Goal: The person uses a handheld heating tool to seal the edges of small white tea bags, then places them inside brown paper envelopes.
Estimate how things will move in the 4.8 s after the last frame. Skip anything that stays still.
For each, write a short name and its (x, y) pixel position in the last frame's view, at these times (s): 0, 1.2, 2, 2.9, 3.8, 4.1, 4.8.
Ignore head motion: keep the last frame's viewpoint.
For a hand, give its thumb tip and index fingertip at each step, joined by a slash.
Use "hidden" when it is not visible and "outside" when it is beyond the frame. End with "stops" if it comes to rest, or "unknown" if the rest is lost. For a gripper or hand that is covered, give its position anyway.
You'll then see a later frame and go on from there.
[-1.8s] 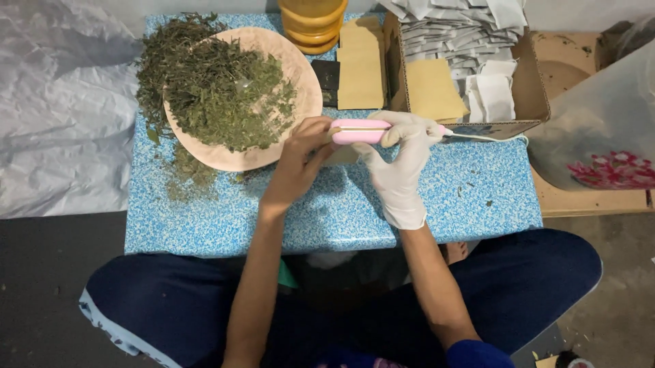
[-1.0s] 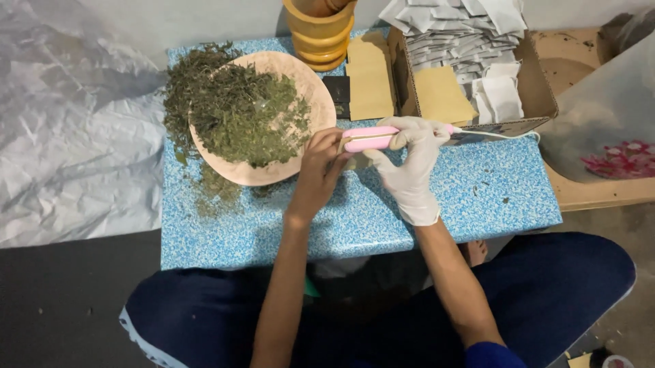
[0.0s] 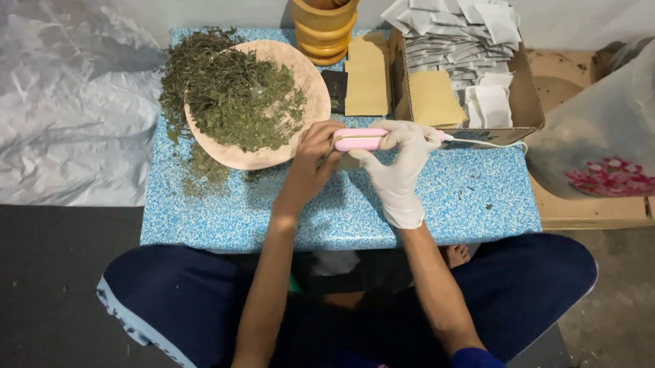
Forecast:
pink handheld heat sealer: (381, 139) (386, 137) (391, 135) (398, 131) (402, 130) (404, 129) (383, 132)
brown paper envelope: (348, 159) (351, 158) (349, 157) (345, 151) (340, 148) (339, 146) (326, 140)
left hand: (347, 147)/(352, 156) (355, 145)/(353, 150) (353, 142)/(354, 143) (349, 139)/(351, 141) (339, 138)/(343, 142) (335, 138)/(338, 146) (319, 140)/(324, 156)
right hand: (342, 148)/(384, 146) (355, 142)/(392, 147) (354, 139)/(398, 146) (365, 134)/(406, 143) (372, 130)/(411, 143) (374, 130)/(412, 144) (353, 137)/(393, 145)

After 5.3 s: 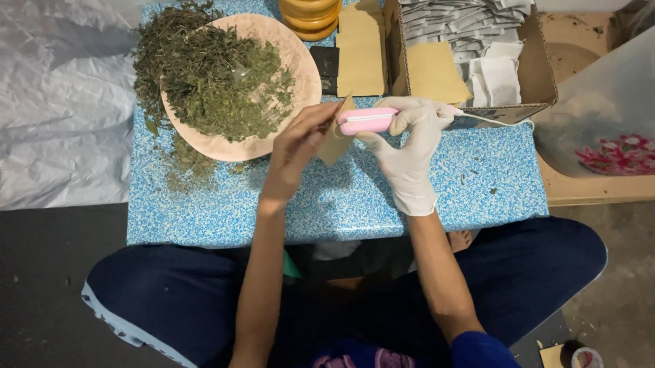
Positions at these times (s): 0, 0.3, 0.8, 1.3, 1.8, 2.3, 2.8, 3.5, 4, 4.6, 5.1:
pink handheld heat sealer: (387, 120) (386, 121) (386, 117) (400, 107) (380, 117) (378, 121) (376, 122) (378, 124) (381, 124) (386, 121) (389, 119)
brown paper envelope: (336, 136) (341, 133) (344, 138) (327, 130) (336, 135) (339, 140) (343, 144) (344, 147) (346, 148) (343, 144) (340, 142)
left hand: (320, 131)/(339, 108) (343, 141)/(334, 101) (334, 130)/(331, 123) (303, 114)/(305, 106) (326, 123)/(323, 119) (326, 122)/(322, 123) (335, 129)/(347, 122) (344, 134)/(348, 125) stops
right hand: (355, 130)/(393, 136) (349, 130)/(392, 133) (351, 121)/(390, 130) (372, 120)/(408, 122) (343, 129)/(388, 123) (341, 132)/(381, 120) (337, 135)/(378, 121) (341, 128)/(383, 128) (346, 129)/(386, 134) (349, 121)/(394, 132) (348, 120)/(396, 131)

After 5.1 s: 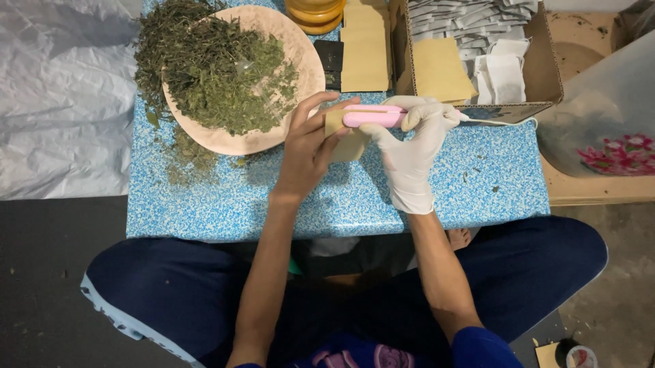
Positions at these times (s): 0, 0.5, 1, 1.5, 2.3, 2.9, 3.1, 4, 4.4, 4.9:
pink handheld heat sealer: (393, 116) (397, 113) (424, 100) (405, 127) (382, 162) stops
brown paper envelope: (346, 138) (342, 135) (316, 125) (285, 116) (353, 129) (445, 84) (479, 44) (457, 68) (465, 70) (449, 64)
left hand: (348, 126)/(357, 116) (342, 125)/(350, 115) (303, 117)/(316, 116) (286, 108)/(291, 104) (352, 115)/(329, 92) (439, 103)/(435, 56) (478, 72)/(486, 26) (458, 70)/(460, 56) (466, 62)/(466, 51) (532, 79)/(531, 61)
right hand: (355, 116)/(403, 127) (362, 110)/(411, 123) (399, 92)/(444, 113) (401, 124)/(441, 120) (396, 142)/(406, 129) (478, 116)/(477, 88) (525, 65)/(520, 40) (487, 64)/(483, 54) (538, 45)/(527, 34) (577, 58)/(581, 40)

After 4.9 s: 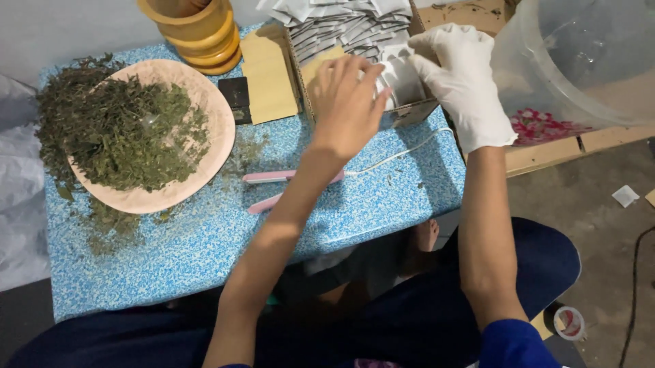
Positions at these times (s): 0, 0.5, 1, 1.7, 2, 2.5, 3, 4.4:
white tea bag: (401, 82) (406, 79) (424, 62) (294, 122) (267, 151) (252, 157) (264, 148) (236, 121)
left hand: (385, 88)/(382, 70) (399, 96)/(397, 85) (424, 78)/(430, 53) (261, 183)/(271, 140) (190, 161)/(173, 129) (182, 156)/(184, 151) (191, 165)/(194, 169) (172, 148)/(169, 152)
right hand: (413, 62)/(413, 45) (413, 88)/(414, 77) (433, 73)/(428, 39) (278, 137)/(270, 123) (241, 156)/(237, 149) (220, 195)/(223, 180) (232, 172)/(232, 161) (192, 300)/(171, 283)

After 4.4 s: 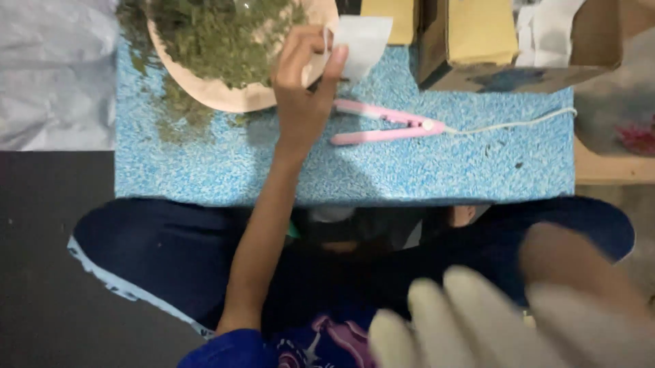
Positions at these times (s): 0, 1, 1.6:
pink handheld heat sealer: (387, 123) (387, 123) (361, 123)
white tea bag: (359, 45) (329, 52) (330, 58)
left hand: (345, 51)/(336, 54) (315, 56)/(312, 58) (315, 63)/(312, 68)
right hand: (383, 201)/(377, 180) (365, 141)/(364, 117) (354, 134)/(359, 123)

